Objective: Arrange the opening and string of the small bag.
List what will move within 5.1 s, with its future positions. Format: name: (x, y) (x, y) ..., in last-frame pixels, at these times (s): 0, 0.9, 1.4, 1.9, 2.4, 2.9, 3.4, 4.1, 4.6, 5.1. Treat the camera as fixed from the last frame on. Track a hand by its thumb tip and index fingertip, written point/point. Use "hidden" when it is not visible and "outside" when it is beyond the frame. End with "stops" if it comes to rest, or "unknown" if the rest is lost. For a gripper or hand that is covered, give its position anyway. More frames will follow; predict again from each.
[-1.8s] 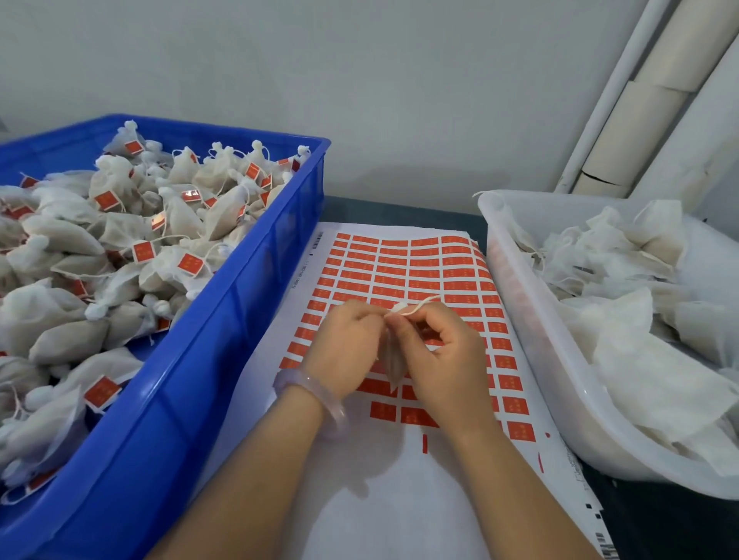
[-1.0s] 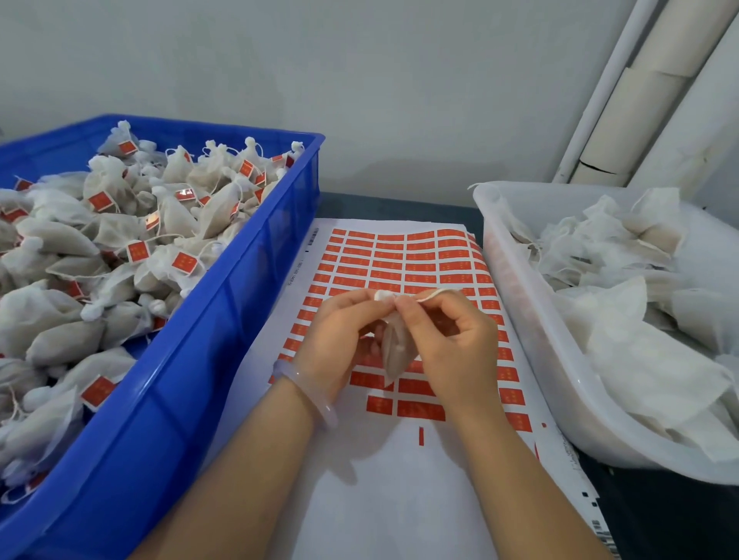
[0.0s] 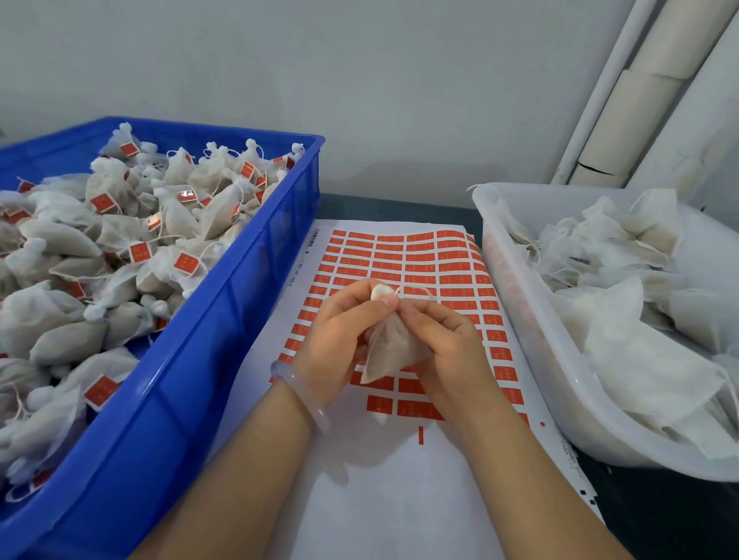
small white drawstring bag: (390, 341) (383, 347) (390, 353) (395, 366) (399, 363) (400, 359) (397, 350) (401, 346) (401, 346) (397, 341)
left hand: (391, 293)/(406, 286) (406, 300)/(404, 302) (401, 299)/(399, 299) (399, 307)/(409, 297) (396, 307)/(399, 301) (396, 306)/(405, 303) (394, 301)/(401, 315) (395, 294)/(389, 281) (397, 299)/(411, 292) (393, 302)/(410, 312)
right hand: (402, 304)/(379, 297) (394, 309)/(386, 315) (388, 310)/(390, 316) (383, 316)/(388, 329) (382, 319)/(389, 330) (391, 311)/(400, 322) (389, 307)/(395, 312) (395, 306)/(401, 308) (396, 304)/(402, 308) (393, 303)/(397, 303)

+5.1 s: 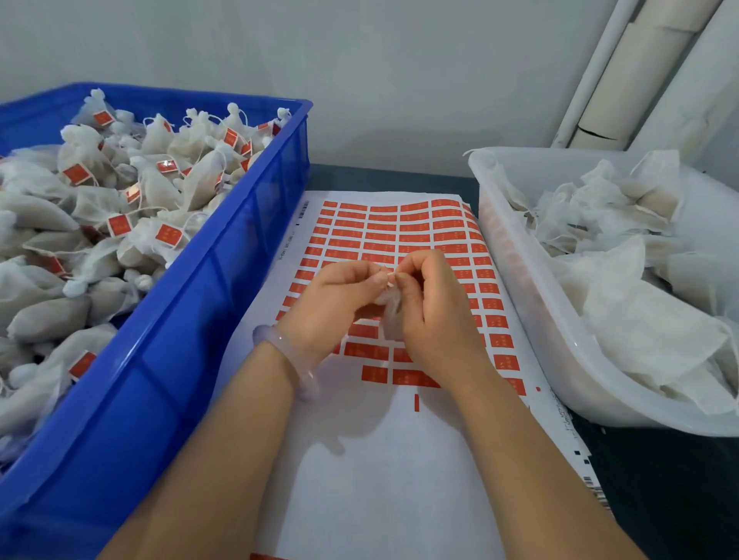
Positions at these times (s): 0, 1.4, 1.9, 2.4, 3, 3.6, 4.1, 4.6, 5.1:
small white drawstring bag: (391, 309) (410, 318) (408, 318) (401, 321) (391, 326) (388, 313) (400, 321) stops
left hand: (387, 270)/(404, 279) (423, 302)/(414, 274) (413, 280)/(401, 251) (415, 278)/(406, 261) (399, 275)/(401, 277) (408, 279)/(402, 281) (403, 297)/(403, 296) (396, 301)/(401, 307) (397, 300)/(400, 305)
right hand: (387, 271)/(391, 271) (408, 260)/(409, 264) (415, 254)/(410, 262) (404, 258)/(404, 263) (412, 258)/(411, 269) (401, 263)/(398, 275) (408, 261)/(411, 268) (401, 263)/(404, 276) (408, 258)/(412, 272)

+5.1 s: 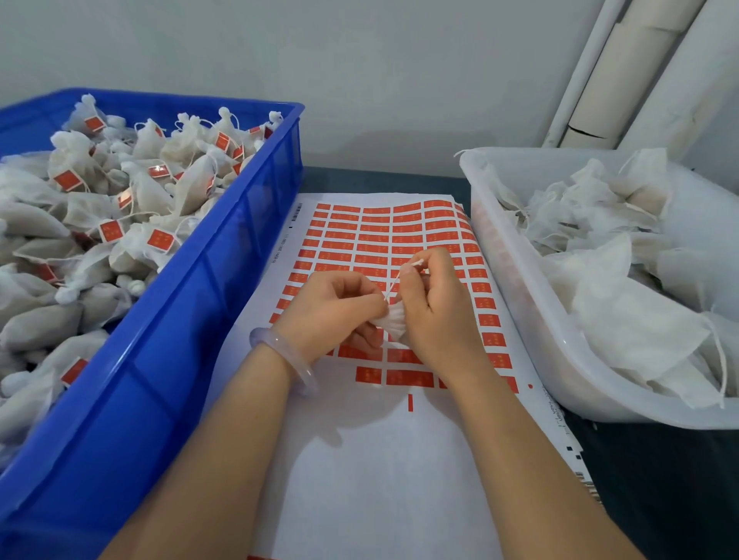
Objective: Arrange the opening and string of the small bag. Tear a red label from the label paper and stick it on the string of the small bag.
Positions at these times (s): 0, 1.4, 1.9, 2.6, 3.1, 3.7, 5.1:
small white drawstring bag: (393, 320) (384, 334) (363, 354) (376, 360) (374, 349) (310, 291) (326, 300)
left hand: (390, 301)/(393, 306) (401, 283)/(402, 292) (387, 305)/(391, 326) (395, 308)/(391, 326) (387, 294)/(386, 312) (284, 238)/(286, 264) (306, 245)/(307, 272)
right hand: (400, 260)/(403, 273) (428, 258)/(418, 266) (402, 268)/(422, 287) (415, 258)/(425, 270) (423, 246)/(414, 249) (359, 359)/(341, 360) (338, 387)/(339, 353)

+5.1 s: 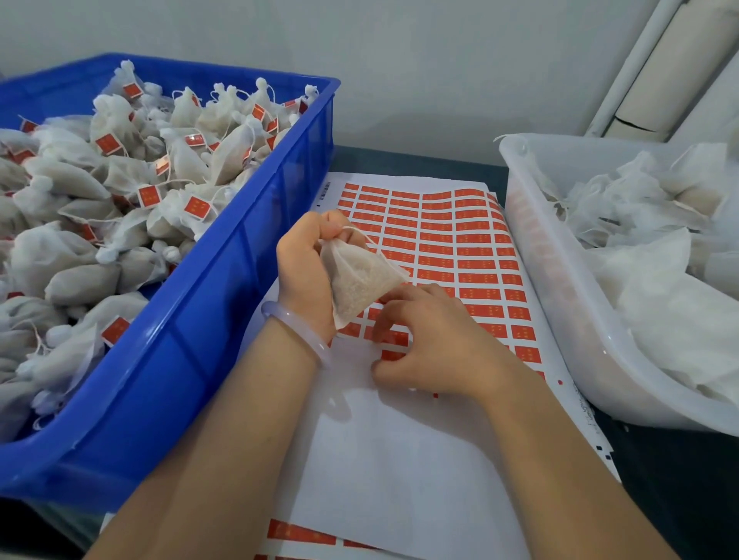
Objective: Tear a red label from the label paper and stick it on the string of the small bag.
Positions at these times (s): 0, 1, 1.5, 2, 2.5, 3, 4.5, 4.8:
small white drawstring bag: (359, 277) (357, 277) (350, 274) (351, 276) (362, 289) stops
left hand: (341, 221)/(343, 247) (340, 222)/(341, 245) (333, 219)/(336, 244) (336, 223)/(337, 247) (355, 245)/(373, 241) (360, 245)/(370, 241) (361, 250)/(368, 243) (360, 250)/(364, 245)
right hand: (363, 366)/(364, 333) (363, 357)/(361, 325) (361, 359)/(362, 324) (364, 357)/(364, 322) (388, 369)/(368, 360) (394, 370)/(367, 361) (374, 367)/(384, 360) (384, 369)/(392, 342)

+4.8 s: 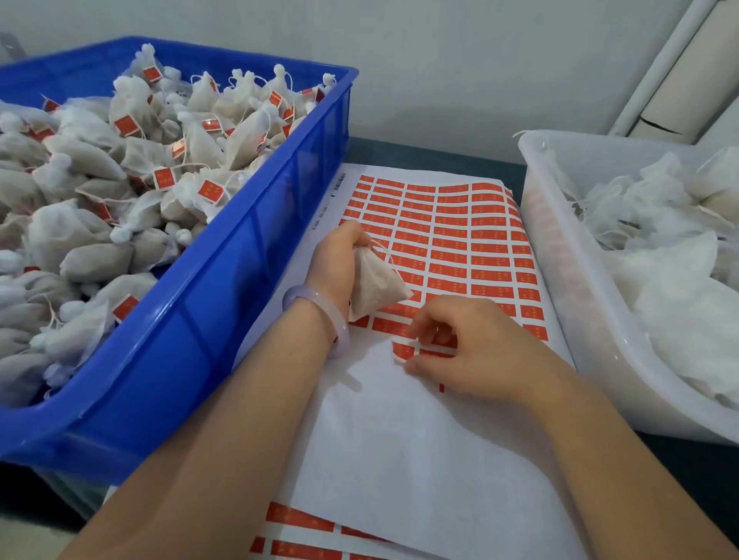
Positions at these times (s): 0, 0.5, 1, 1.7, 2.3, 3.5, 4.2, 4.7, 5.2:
red label with white border: (415, 353) (420, 351) (414, 356) (415, 354) (415, 354) (415, 354) (415, 354) (411, 353) (442, 332)
right hand: (390, 361)/(399, 335) (404, 341)/(408, 348) (415, 337)/(402, 326) (398, 333)/(398, 339) (393, 325)/(386, 325) (413, 313)/(416, 319) (420, 327)/(367, 327) (407, 344)/(390, 349) (438, 301)/(435, 302)

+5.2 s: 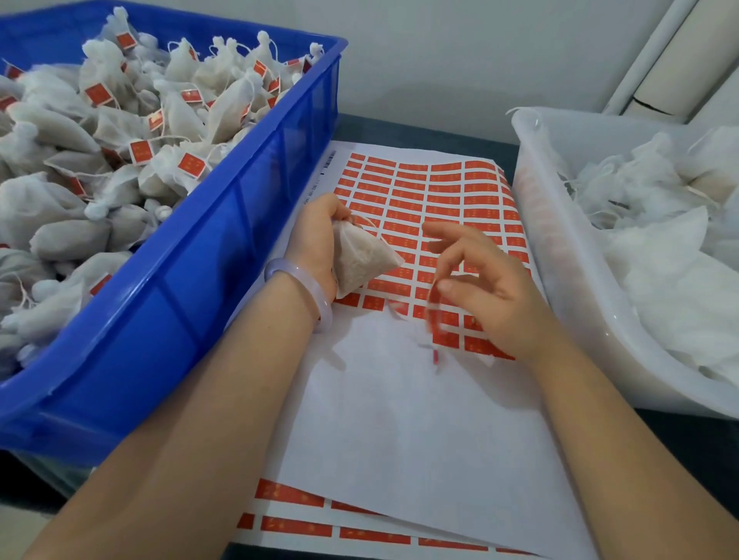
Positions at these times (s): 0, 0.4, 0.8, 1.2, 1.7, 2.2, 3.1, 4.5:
small white drawstring bag: (361, 256) (379, 251) (398, 257) (378, 255) (390, 261) (389, 269) (400, 293) (407, 315)
red label with white border: (433, 309) (475, 240) (474, 277) (445, 350) (452, 347) (466, 285) (448, 244) (444, 251)
left hand: (352, 213)/(359, 207) (389, 206)/(393, 210) (389, 196)/(398, 202) (372, 200)/(385, 206) (388, 197)/(402, 204) (409, 210)/(412, 214) (421, 246)/(437, 229) (446, 291)/(468, 228)
right hand: (429, 279)/(425, 280) (486, 221)/(476, 222) (473, 247)/(472, 257) (428, 327)/(434, 334) (432, 323)/(445, 328) (464, 255)/(460, 267) (460, 234)/(457, 233) (449, 243)/(447, 243)

